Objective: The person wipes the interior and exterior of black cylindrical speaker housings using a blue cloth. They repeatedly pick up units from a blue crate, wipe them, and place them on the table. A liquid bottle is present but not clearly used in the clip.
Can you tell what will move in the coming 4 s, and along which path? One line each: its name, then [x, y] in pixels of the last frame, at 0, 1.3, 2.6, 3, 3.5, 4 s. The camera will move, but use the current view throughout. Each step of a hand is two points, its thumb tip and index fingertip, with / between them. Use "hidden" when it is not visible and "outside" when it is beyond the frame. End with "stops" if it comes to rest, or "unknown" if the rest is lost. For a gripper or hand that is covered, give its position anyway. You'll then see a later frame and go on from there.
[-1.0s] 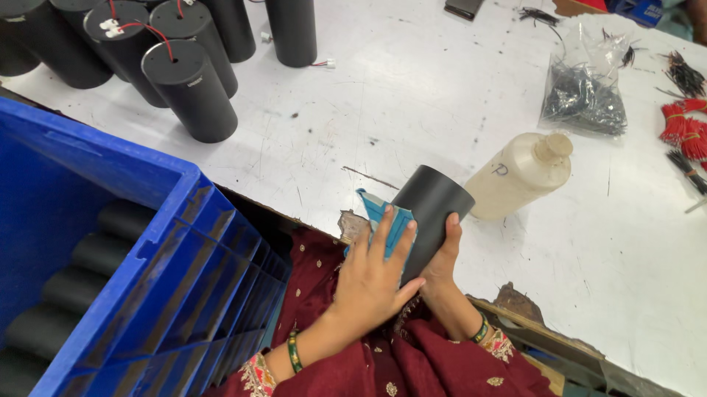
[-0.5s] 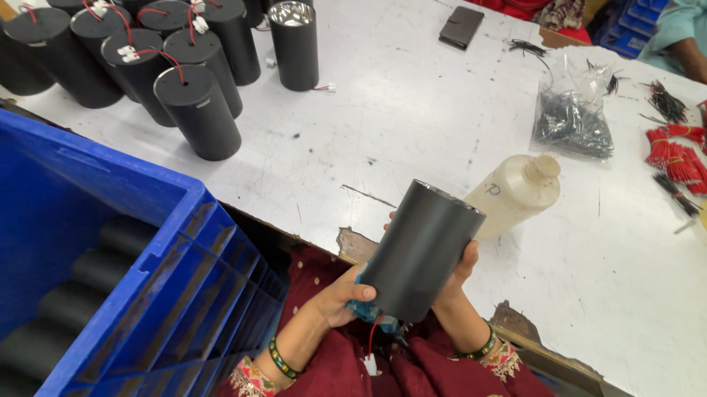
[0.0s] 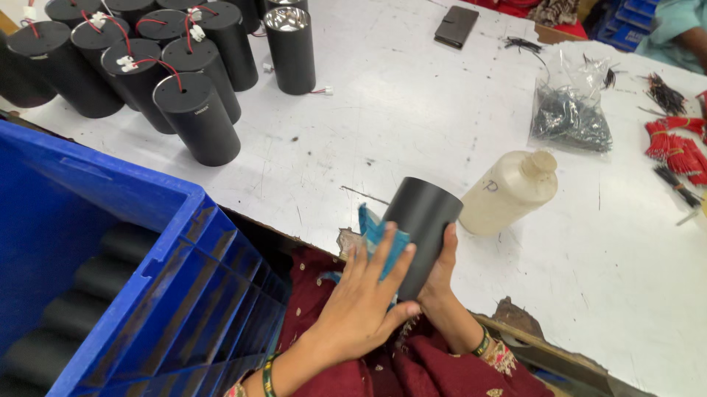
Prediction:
black cylindrical housing: [418, 234] [407, 212] [409, 189] stops
blue patterned cloth: [381, 240] [320, 256] [403, 277] [412, 280] [413, 279] [378, 258]
translucent white plastic bottle: [507, 193] [507, 193] [469, 229] [488, 231] [497, 224] [509, 196]
left hand: [420, 308]/[407, 242] [298, 221]/[314, 223] [404, 265]/[410, 258] [415, 270]/[424, 262] [419, 269]/[428, 261] [379, 255]/[381, 241]
right hand: [455, 227]/[412, 215] [417, 221]/[421, 183] [444, 250]/[509, 209] [469, 242]/[492, 224] [468, 242]/[493, 222] [481, 201]/[548, 175]

